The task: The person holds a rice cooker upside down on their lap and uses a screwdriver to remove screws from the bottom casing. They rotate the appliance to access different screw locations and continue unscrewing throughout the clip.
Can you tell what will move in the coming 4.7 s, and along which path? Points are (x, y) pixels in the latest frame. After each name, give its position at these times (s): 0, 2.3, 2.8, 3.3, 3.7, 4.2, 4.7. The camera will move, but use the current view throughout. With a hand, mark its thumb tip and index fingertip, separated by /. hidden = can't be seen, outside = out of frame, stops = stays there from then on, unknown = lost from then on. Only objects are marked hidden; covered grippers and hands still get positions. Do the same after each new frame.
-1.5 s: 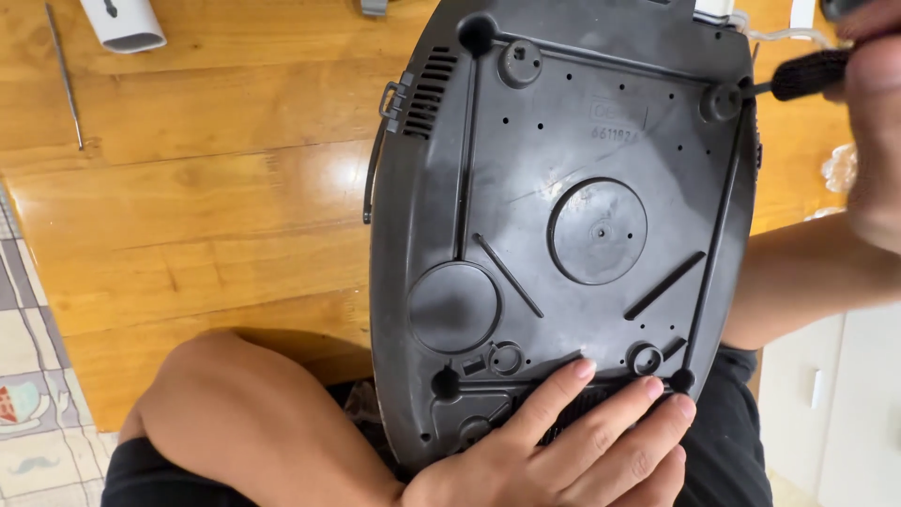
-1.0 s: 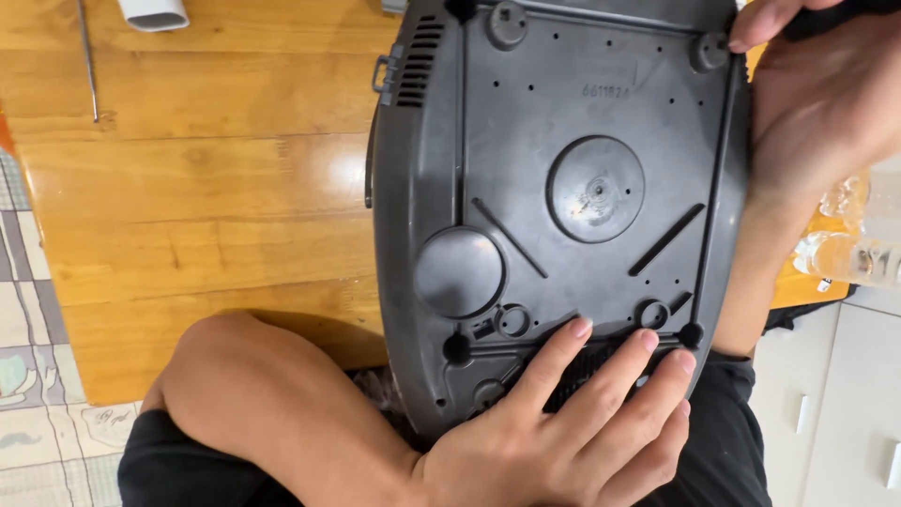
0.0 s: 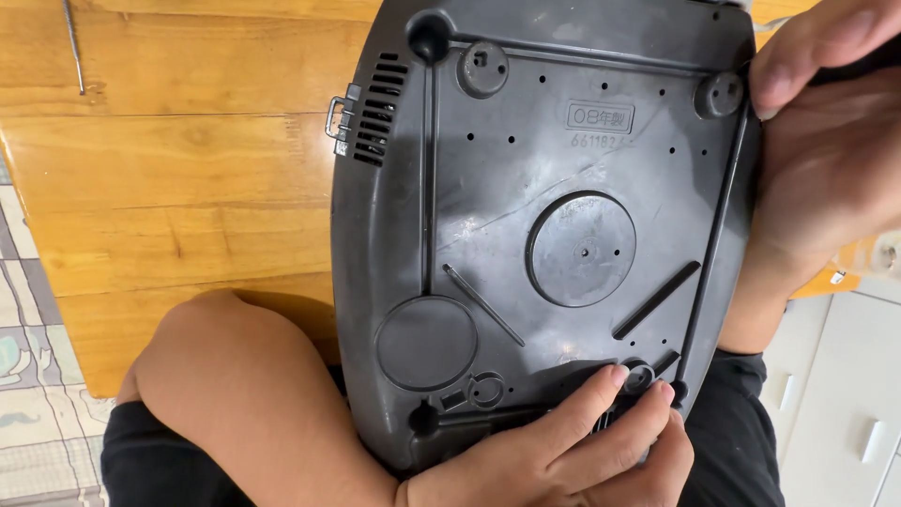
black-handled screwdriver: (845, 70) (821, 51) (814, 52) (807, 73) (775, 84) (805, 63) (793, 67)
right hand: outside/(844, 80) outside/(835, 32) outside/(850, 64) (844, 80)/(856, 114) (855, 78)/(874, 102) (842, 83)/(861, 106) (842, 91)/(854, 113)

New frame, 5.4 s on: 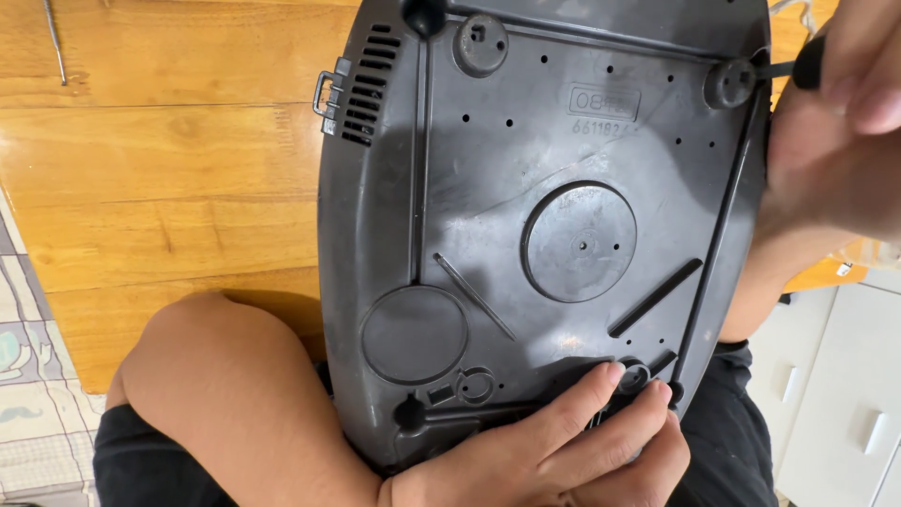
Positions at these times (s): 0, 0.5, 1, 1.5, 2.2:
right hand: (861, 80)/(873, 101) (868, 86)/(876, 105) (872, 82)/(877, 99) (878, 87)/(880, 102) (898, 89)/(893, 102)

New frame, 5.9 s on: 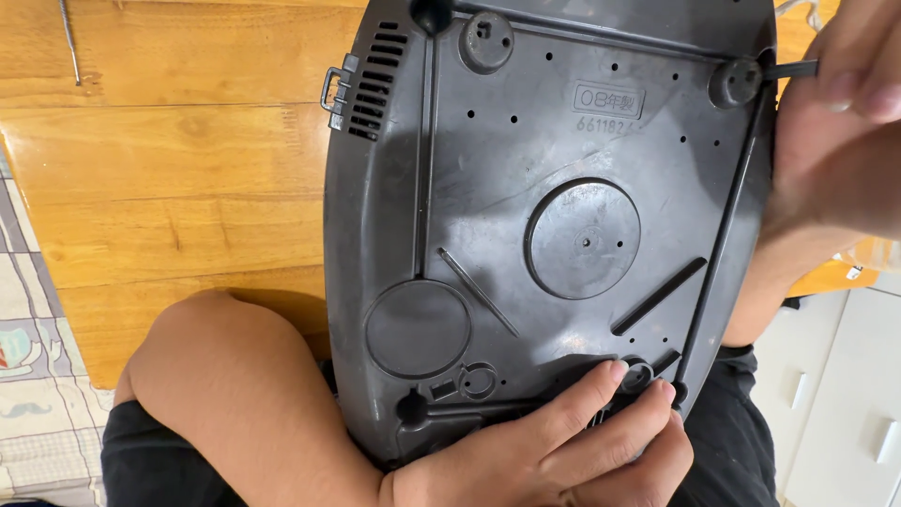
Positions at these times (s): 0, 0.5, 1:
dark gray rice cooker: (546, 228) (538, 239) (541, 248)

